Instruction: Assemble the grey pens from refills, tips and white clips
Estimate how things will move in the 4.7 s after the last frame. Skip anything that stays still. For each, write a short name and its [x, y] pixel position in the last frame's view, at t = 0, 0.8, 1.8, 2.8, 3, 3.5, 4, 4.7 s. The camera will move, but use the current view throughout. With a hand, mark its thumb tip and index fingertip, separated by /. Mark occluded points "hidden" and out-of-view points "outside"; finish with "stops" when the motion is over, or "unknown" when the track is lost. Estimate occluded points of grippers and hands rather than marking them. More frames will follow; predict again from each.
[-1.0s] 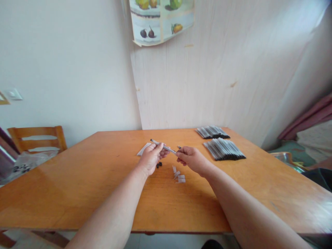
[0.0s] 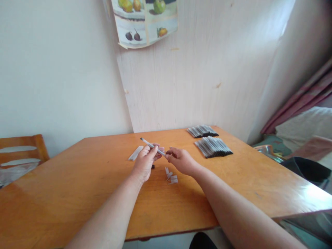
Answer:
grey pen: [154, 147] [165, 156] [210, 136] [217, 142] [218, 142] hidden hidden hidden
left hand: [158, 147]/[158, 146] [160, 156]/[165, 153] [158, 153]/[157, 146] [159, 153]/[158, 148] [158, 153]/[157, 149] [157, 152]/[156, 148] [146, 147]/[148, 144] [136, 157]/[134, 158]
right hand: [167, 156]/[168, 159] [172, 159]/[174, 162] [218, 142]/[219, 146] [221, 149]/[222, 151] [223, 147]/[223, 150] [224, 148]/[223, 154] [222, 147]/[220, 151] [207, 150]/[207, 155]

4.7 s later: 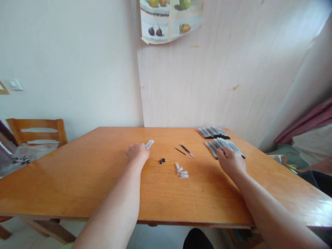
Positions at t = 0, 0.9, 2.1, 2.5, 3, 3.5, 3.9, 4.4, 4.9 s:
grey pen barrel: [147, 145] [155, 138] [161, 140] [164, 145] [165, 149] [166, 148] [162, 144] [162, 145] [164, 147]
black ink refill: [182, 152] [182, 152] [178, 140] [179, 143] [174, 147] hidden hidden hidden hidden
small black pen tip: hidden hidden hidden hidden hidden hidden [164, 161] [163, 161] [172, 152]
left hand: [147, 149]/[145, 150] [155, 139]/[156, 140] [163, 142]/[165, 139] [164, 148]/[168, 147] [165, 151]/[170, 151] [166, 150]/[172, 150] [162, 146]/[166, 146] [162, 147]/[166, 146] [165, 149]/[169, 148]
right hand: [219, 150]/[218, 155] [196, 158]/[196, 158] [186, 143]/[187, 143] [189, 143]/[190, 141] [185, 146]/[188, 145] [187, 136]/[184, 143] [171, 161]/[166, 161] [166, 164]/[168, 163] [173, 154]/[173, 153]

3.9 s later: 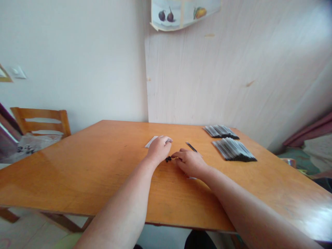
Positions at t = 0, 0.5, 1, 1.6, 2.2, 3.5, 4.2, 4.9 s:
grey pen barrel: [169, 141] [168, 142] [170, 144] [171, 144] [174, 147] [177, 141] [178, 146] [177, 147]
small black pen tip: [170, 158] [169, 159] [179, 150] [177, 146] [177, 147] [175, 139] [173, 131] [173, 132]
left hand: [168, 143]/[172, 143] [168, 144]/[173, 143] [171, 146]/[176, 146] [174, 149]/[178, 151] [174, 150]/[176, 153] [177, 143]/[181, 144] [177, 137]/[175, 129] [177, 136]/[175, 131]
right hand: [178, 159]/[172, 159] [173, 162]/[174, 161] [180, 152]/[180, 151] [182, 150]/[180, 148] [181, 149]/[179, 148] [183, 142]/[183, 145] [177, 149]/[176, 154] [177, 150]/[176, 157]

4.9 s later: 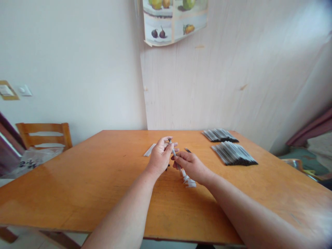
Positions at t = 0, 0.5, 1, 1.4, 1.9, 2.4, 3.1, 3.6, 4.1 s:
grey pen barrel: [175, 155] [172, 150] [172, 150] [174, 149] [174, 150] [174, 149] stops
small black pen tip: [170, 140] hidden hidden hidden [165, 141] [164, 141] [163, 140] [163, 140] hidden
left hand: [174, 144]/[172, 139] [166, 139]/[165, 143] [166, 141]/[166, 143] [165, 141]/[166, 142] [165, 141]/[165, 141] [164, 141]/[164, 140] stops
right hand: [175, 158]/[175, 165] [176, 159]/[176, 163] [178, 153]/[178, 160] [177, 154]/[179, 158] [178, 153]/[178, 159] [177, 154]/[179, 156] [179, 154]/[182, 154] stops

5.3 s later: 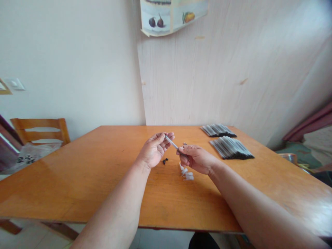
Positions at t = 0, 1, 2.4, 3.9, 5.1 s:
grey pen barrel: [172, 142] [165, 139] [165, 139] [165, 140] [159, 139]
small black pen tip: hidden [153, 130] [153, 131] [153, 133] [147, 133]
white pen clip: [182, 167] [182, 167] [178, 149] [179, 146] [180, 150]
left hand: [165, 136]/[166, 136] [165, 136]/[165, 138] [165, 137]/[165, 139] [166, 137]/[165, 140] [160, 136]/[159, 139]
right hand: [181, 149]/[179, 155] [182, 165]/[185, 166] [180, 151]/[180, 153] [180, 148]/[180, 148] [180, 152]/[180, 152]

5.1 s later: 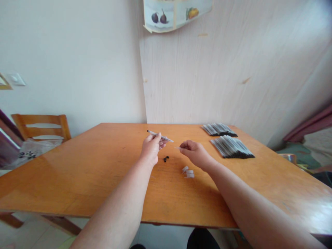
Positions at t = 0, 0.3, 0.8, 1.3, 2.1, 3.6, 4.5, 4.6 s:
grey pen barrel: [160, 136] [161, 136] [165, 138] [168, 139] [169, 139] [207, 156] [228, 144] [227, 144]
small black pen tip: [148, 131] [148, 131] [152, 131] [154, 132] [154, 132] hidden hidden hidden
left hand: [162, 133]/[160, 136] [162, 133]/[161, 137] [166, 135]/[165, 138] [168, 136]/[167, 139] [168, 135]/[167, 138] [185, 164]/[186, 150] [177, 170]/[175, 164] [177, 170]/[174, 164]
right hand: [180, 150]/[181, 150] [181, 145]/[179, 150] [181, 146]/[180, 151] [180, 146]/[180, 148] [186, 140]/[184, 145] [220, 167]/[219, 171] [227, 149]/[228, 153] [227, 150]/[228, 153]

